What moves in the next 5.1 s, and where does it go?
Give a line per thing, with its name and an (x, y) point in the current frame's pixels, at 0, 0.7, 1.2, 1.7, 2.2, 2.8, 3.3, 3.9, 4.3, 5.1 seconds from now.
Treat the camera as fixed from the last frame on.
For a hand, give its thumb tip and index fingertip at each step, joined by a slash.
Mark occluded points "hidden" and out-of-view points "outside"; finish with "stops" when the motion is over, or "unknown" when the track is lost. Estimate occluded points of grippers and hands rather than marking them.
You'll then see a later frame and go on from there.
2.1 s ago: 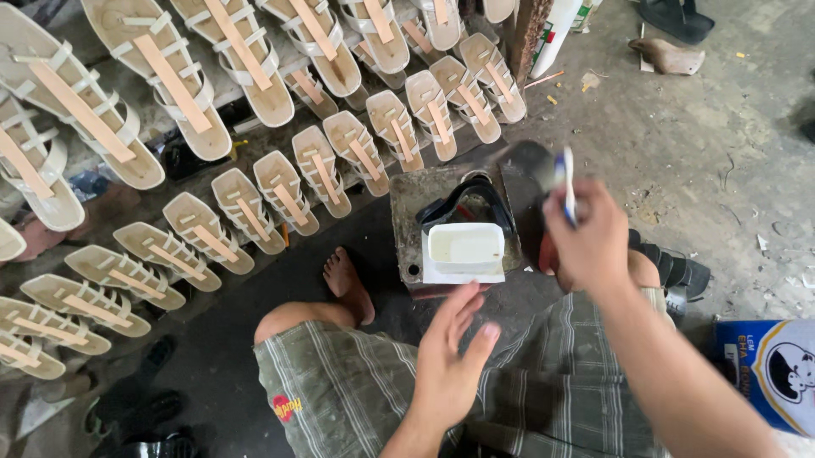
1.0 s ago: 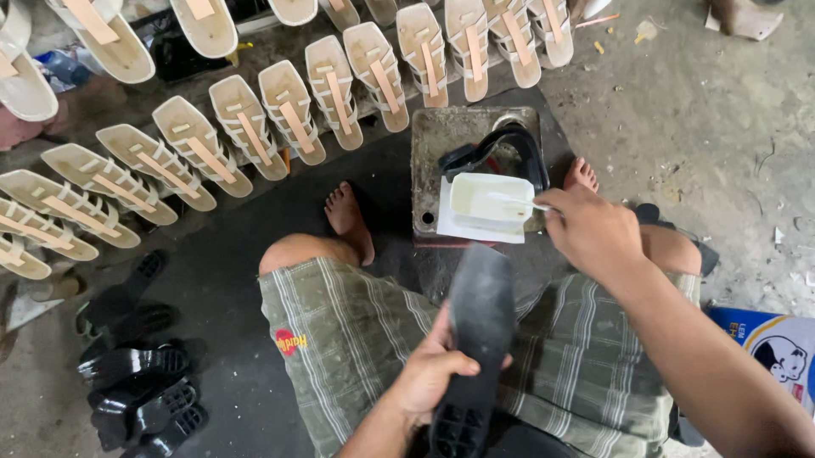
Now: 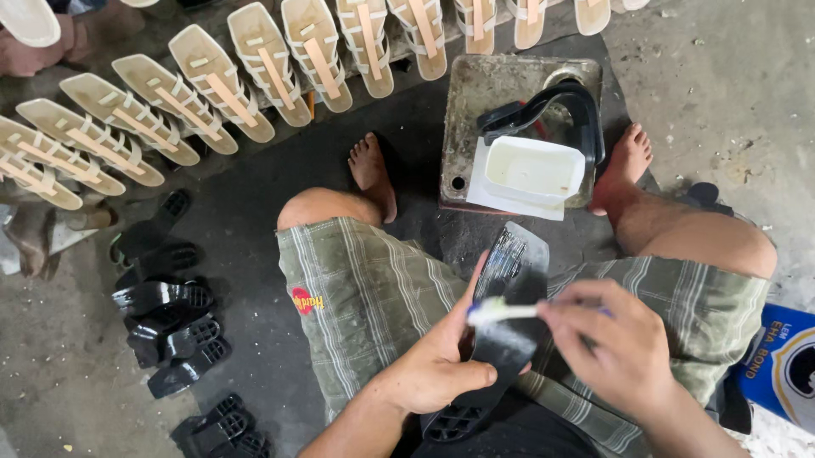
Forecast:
white and blue toothbrush: (532, 310) (545, 283) (575, 266) (551, 347) (574, 181) (541, 295) (537, 294) (548, 299) (543, 338) (549, 326)
black heeled shoe sole: (499, 333) (487, 341) (469, 337) (455, 320) (472, 321) (485, 304) (502, 309) (499, 301) (497, 295) (502, 301)
left hand: (494, 380)/(488, 258) (479, 387)/(479, 270) (464, 382)/(472, 277) (450, 343)/(449, 256) (465, 339)/(468, 278) (469, 359)/(479, 264) (478, 376)/(493, 276) (420, 320)/(489, 265) (407, 314)/(486, 265) (392, 313)/(484, 266)
right hand: (552, 308)/(551, 297) (567, 306)/(561, 292) (592, 291)/(585, 269) (579, 338)/(567, 328) (595, 197)/(594, 187) (558, 304)/(555, 288) (563, 300)/(558, 288) (572, 314)/(570, 298) (568, 340)/(563, 328) (571, 333)/(565, 319)

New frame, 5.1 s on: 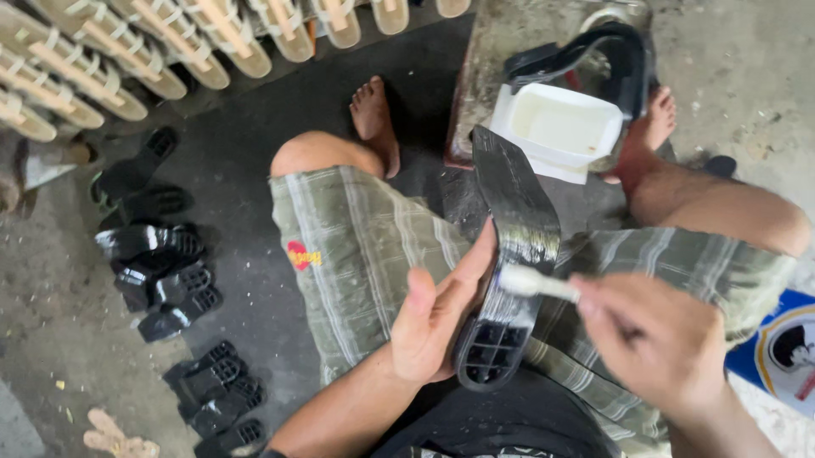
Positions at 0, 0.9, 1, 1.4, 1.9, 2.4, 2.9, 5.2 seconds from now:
white and blue toothbrush: (563, 290) (612, 240) (611, 176) (609, 138) (597, 242) (597, 260) (563, 291) hidden
black heeled shoe sole: (522, 261) (506, 195) (495, 196) (488, 202) (491, 193) (432, 236) (438, 330) hidden
left hand: (404, 266)/(502, 223) (501, 289)/(521, 223) (491, 279)/(506, 223) (464, 269)/(483, 229) (479, 280)/(494, 228) (484, 313)/(472, 223) (464, 302)/(452, 241) (289, 288)/(293, 278)
right hand: (586, 298)/(582, 283) (575, 273)/(582, 246) (607, 212)/(614, 188) (636, 156)/(633, 146) (607, 261)/(607, 242) (600, 271)/(610, 259) (571, 299)/(575, 285) (677, 43)/(692, 27)

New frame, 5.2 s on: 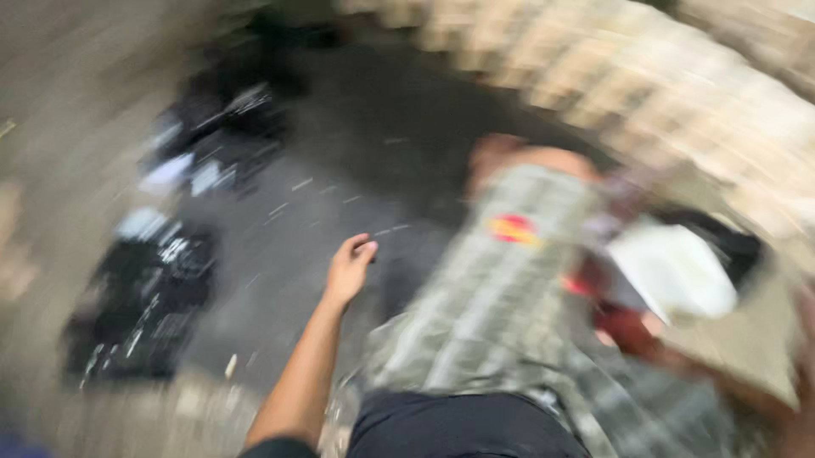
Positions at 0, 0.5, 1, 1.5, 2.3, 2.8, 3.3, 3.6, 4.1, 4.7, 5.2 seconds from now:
white and blue toothbrush: hidden (797, 273) outside (774, 408) (714, 314) (712, 320) (714, 380) (685, 371) (725, 307) (717, 367) (747, 350)
black heeled shoe sole: hidden (766, 255) outside outside (620, 381) (598, 364) (660, 379) (683, 392) (616, 378) (646, 380) (644, 384)
left hand: (372, 239)/(367, 233) (516, 266)/(499, 215) (742, 325)/(797, 252) outside (604, 321)/(637, 356) (570, 270)/(616, 311) (616, 272)/(670, 305) (631, 282)/(683, 319) (577, 279)/(630, 331) (595, 276)/(659, 332) (593, 283)/(656, 335)
right hand: (789, 290)/(798, 288) (765, 273)/(762, 282) outside (713, 377)/(695, 383) (722, 323)/(722, 314) (732, 333)/(720, 324) (723, 393)/(728, 377) (687, 390)/(696, 377) (729, 324)/(726, 315) (723, 383)/(731, 369) (748, 380)/(756, 372)

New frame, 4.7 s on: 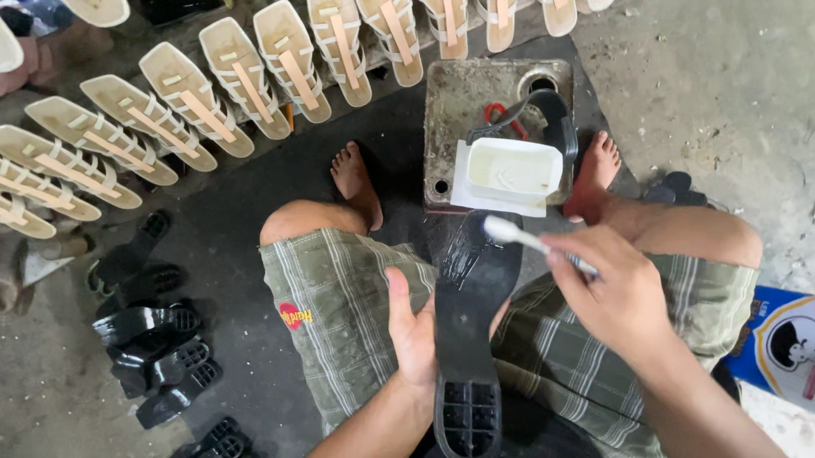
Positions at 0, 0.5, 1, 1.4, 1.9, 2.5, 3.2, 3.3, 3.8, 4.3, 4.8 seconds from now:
white and blue toothbrush: (541, 247) (543, 217) (571, 245) (570, 247) (561, 192) (561, 265) (518, 249) (510, 263) (513, 346) (510, 341) (546, 374)
black heeled shoe sole: (467, 333) (471, 336) (460, 335) (460, 336) (441, 288) (454, 271) (480, 284) (474, 284) (461, 273) (458, 273) (453, 268)
left hand: (383, 273)/(481, 257) (385, 280)/(481, 261) (369, 277)/(484, 272) (369, 278)/(485, 271) (372, 261)/(447, 251) (352, 275)/(448, 228) (366, 297)/(471, 241) (362, 298)/(469, 237) (341, 301)/(456, 227) (337, 294)/(448, 230) (335, 286)/(449, 232)
right hand: (557, 256)/(552, 239) (564, 241)/(564, 230) (587, 259)/(584, 244) (588, 262)/(586, 250) (576, 202)/(575, 194) (566, 271)/(562, 255) (539, 262)/(539, 252) (533, 270)/(533, 262) (533, 341)/(527, 329) (528, 332)/(523, 317) (557, 377)/(546, 347)

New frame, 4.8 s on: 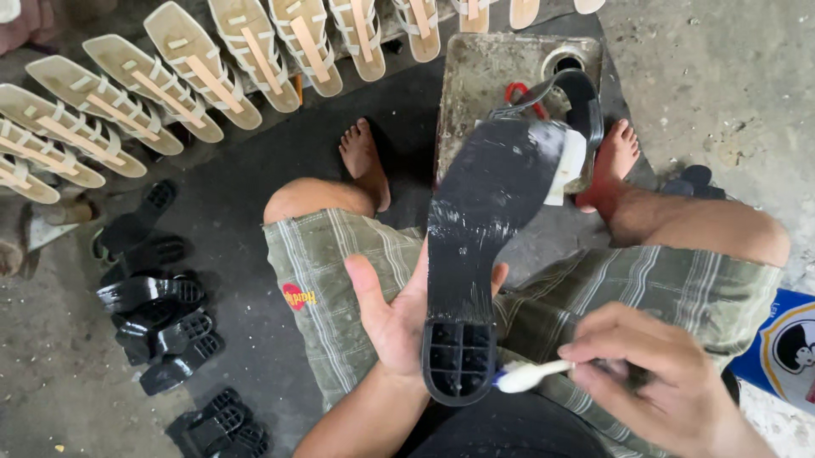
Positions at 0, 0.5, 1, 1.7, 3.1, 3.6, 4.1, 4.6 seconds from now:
white and blue toothbrush: (554, 368) (594, 277) (573, 160) (564, 307) (628, 204) (645, 140) (661, 77) (677, 16)
black heeled shoe sole: (465, 254) (461, 213) (426, 209) (417, 206) (350, 265) (212, 421) (165, 456) hidden
left hand: (341, 268)/(462, 217) (464, 310)/(490, 248) (424, 282)/(448, 250) (442, 311)/(455, 250) (414, 287)/(401, 265) (212, 429)/(209, 401) outside/(229, 435) (349, 315)/(315, 273)
right hand: (565, 371)/(556, 340) (548, 300)/(556, 270) (596, 178)/(594, 166) (579, 306)/(575, 291) (585, 216)/(593, 208) unknown

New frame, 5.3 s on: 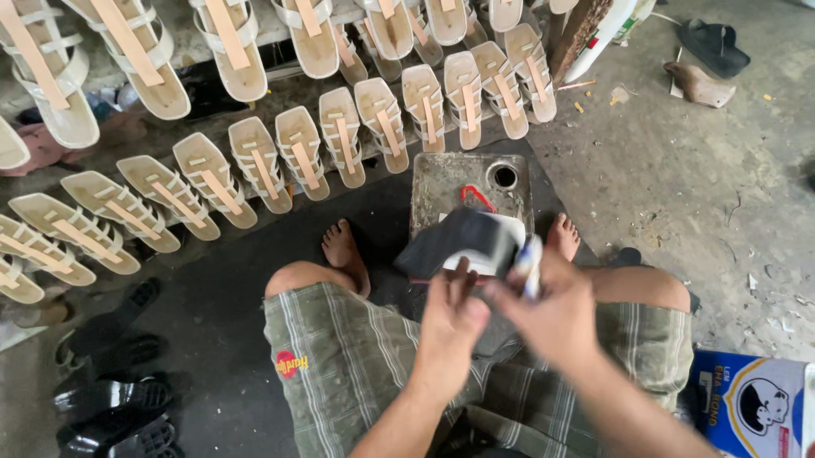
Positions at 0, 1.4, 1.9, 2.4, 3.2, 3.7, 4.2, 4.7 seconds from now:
white and blue toothbrush: (530, 267) (500, 312) (520, 300) (516, 305) (509, 367) (508, 247) (506, 349) (497, 327)
black heeled shoe sole: (461, 244) (470, 395) (466, 399) (453, 397) (439, 396) (456, 404) (452, 361) (478, 383)
left hand: (476, 302)/(463, 264) (475, 425)/(466, 337) (468, 431)/(463, 349) (454, 433)/(452, 357) (435, 425)/(438, 360) (456, 434)/(459, 365) (448, 406)/(450, 330) (460, 441)/(460, 351)
right hand: (495, 290)/(518, 287) (511, 324)/(509, 310) (533, 309)/(532, 296) (531, 310)/(535, 303) (532, 370)/(519, 357) (519, 254)/(523, 248) (521, 347)/(510, 332) (520, 341)/(510, 325)

